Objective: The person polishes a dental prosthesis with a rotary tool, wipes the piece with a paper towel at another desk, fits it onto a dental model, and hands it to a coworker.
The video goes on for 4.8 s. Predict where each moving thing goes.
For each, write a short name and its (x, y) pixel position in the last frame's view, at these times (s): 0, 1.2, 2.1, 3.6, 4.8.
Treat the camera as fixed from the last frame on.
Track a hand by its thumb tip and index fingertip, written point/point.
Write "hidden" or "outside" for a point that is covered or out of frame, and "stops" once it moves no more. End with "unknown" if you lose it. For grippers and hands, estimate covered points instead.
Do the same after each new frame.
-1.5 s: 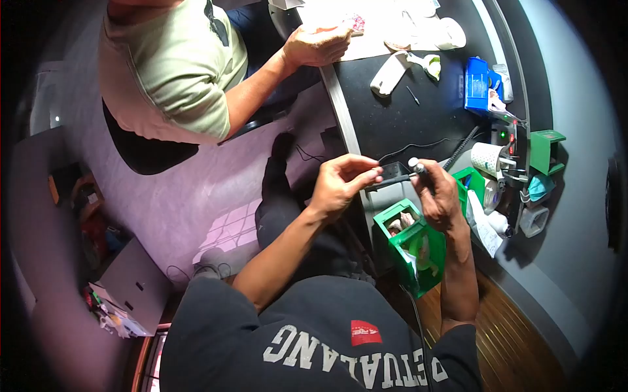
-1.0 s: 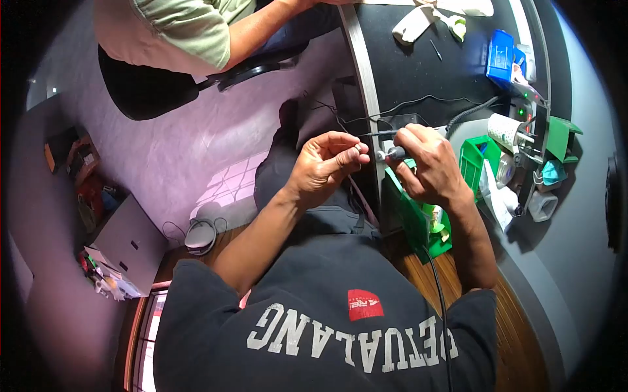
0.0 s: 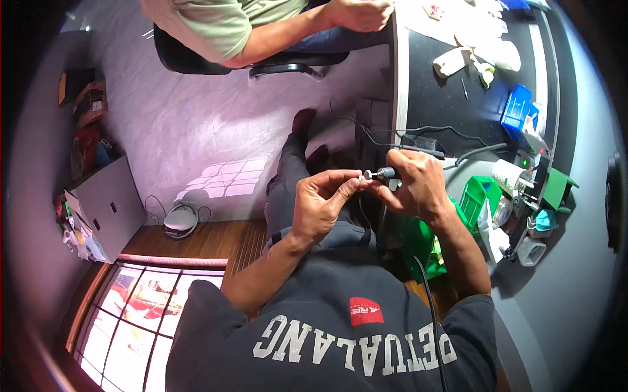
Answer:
corded rotary polishing handpiece: (388, 173) (398, 162) (373, 178) (370, 183) (382, 189)
small white dental prosthesis: (361, 178) (319, 155) (343, 178) (345, 192) (345, 188)
left hand: (356, 183)/(362, 174) (316, 157)/(320, 150) (338, 185)/(340, 176) (339, 198)/(343, 188) (344, 194)/(344, 182)
right hand: (373, 186)/(399, 174) (381, 172)/(403, 165) (349, 199)/(389, 181) (356, 196)/(388, 184) (362, 208)/(400, 193)

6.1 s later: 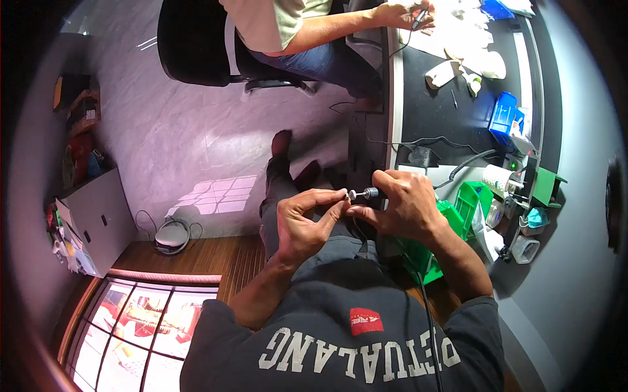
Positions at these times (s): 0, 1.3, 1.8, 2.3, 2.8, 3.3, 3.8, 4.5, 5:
corded rotary polishing handpiece: (373, 193) (374, 195) (372, 196) (389, 190) (423, 165) (425, 168) (419, 169) stops
small white dental prosthesis: (347, 197) (346, 198) (346, 198) (361, 191) (403, 162) (404, 165) (399, 167) stops
left hand: (345, 202)/(345, 191) (344, 203)/(344, 193) (343, 203)/(343, 193) (360, 198)/(360, 187) (400, 166)/(400, 158) (401, 170)/(402, 160) (395, 172)/(396, 163) stops
right hand: (351, 212)/(387, 194) (352, 214)/(387, 197) (351, 213)/(387, 197) (366, 209)/(405, 192) (403, 176)/(431, 168) (405, 178)/(433, 171) (399, 182)/(428, 173) stops

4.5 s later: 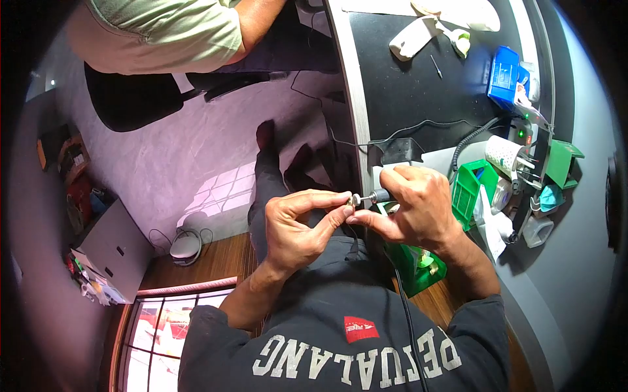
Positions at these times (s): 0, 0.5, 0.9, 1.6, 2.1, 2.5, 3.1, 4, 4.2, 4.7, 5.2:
corded rotary polishing handpiece: (382, 196) (382, 196) (384, 199) (384, 200) (382, 203) (381, 201) (383, 202) (398, 206) (398, 207) (399, 212) (401, 215)
small white dental prosthesis: (350, 201) (350, 202) (350, 204) (350, 206) (348, 208) (349, 208) (349, 209) (355, 220) (354, 219) (358, 230) (358, 224)
left hand: (347, 209)/(346, 196) (345, 210)/(346, 197) (346, 211)/(346, 198) (346, 213)/(347, 199) (344, 214)/(345, 201) (343, 215)/(345, 201) (344, 216)/(345, 203) (353, 227)/(353, 214) (352, 226)/(352, 214) (357, 240)/(359, 228) (356, 233)/(353, 217)
right hand: (355, 217)/(395, 197) (354, 218)/(396, 197) (356, 218)/(397, 199) (354, 223)/(397, 200) (353, 226)/(395, 202) (352, 225)/(395, 202) (353, 225)/(398, 203) (367, 217)/(408, 205) (367, 221)/(408, 206) (366, 226)/(410, 211) (368, 228)/(410, 212)

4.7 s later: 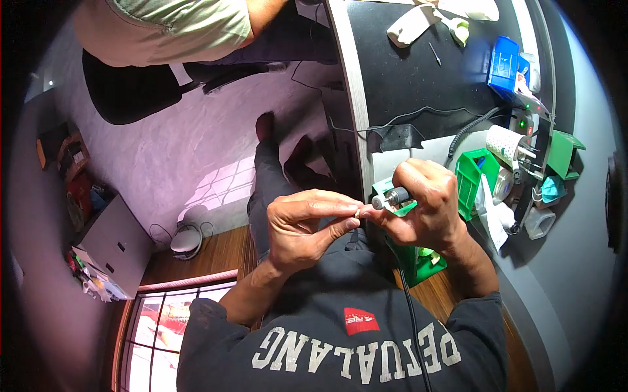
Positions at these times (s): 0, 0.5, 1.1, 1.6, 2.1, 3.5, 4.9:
corded rotary polishing handpiece: (399, 195) (401, 198) (391, 200) (387, 200) (388, 200) (385, 205) (389, 209)
left hand: (356, 224)/(358, 210) (355, 217)/(352, 200) (349, 217)/(332, 187) (346, 215)/(338, 186) (347, 215)/(338, 187) (345, 219)/(338, 196) (345, 224)/(339, 204)
right hand: (365, 210)/(410, 194) (367, 212)/(411, 195) (360, 220)/(406, 198) (360, 221)/(407, 199) (360, 221)/(409, 200) (356, 225)/(402, 204) (362, 225)/(408, 206)

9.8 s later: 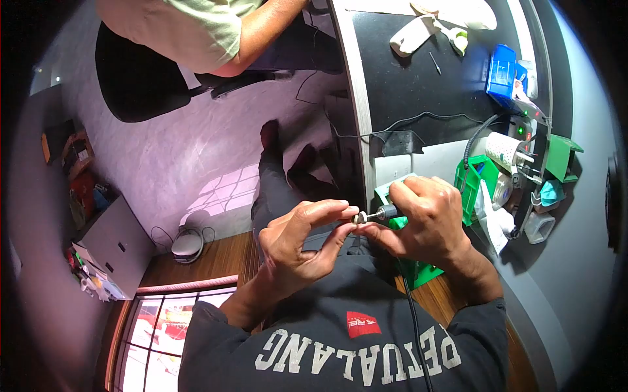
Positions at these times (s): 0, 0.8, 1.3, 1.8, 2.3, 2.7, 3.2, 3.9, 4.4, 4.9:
left hand: (348, 225)/(344, 201) (348, 224)/(344, 201) (349, 225)/(345, 202) (350, 228)/(345, 199) (349, 232)/(349, 200) (348, 231)/(347, 201) (350, 232)/(349, 202) (356, 235)/(354, 219) stops
right hand: (366, 227)/(406, 208) (364, 231)/(403, 211) (365, 230)/(405, 209) (363, 232)/(409, 215) (359, 238)/(407, 212) (366, 233)/(409, 213) (365, 235)/(408, 213) (368, 227)/(417, 213) (366, 227)/(411, 214) (359, 245)/(407, 217)

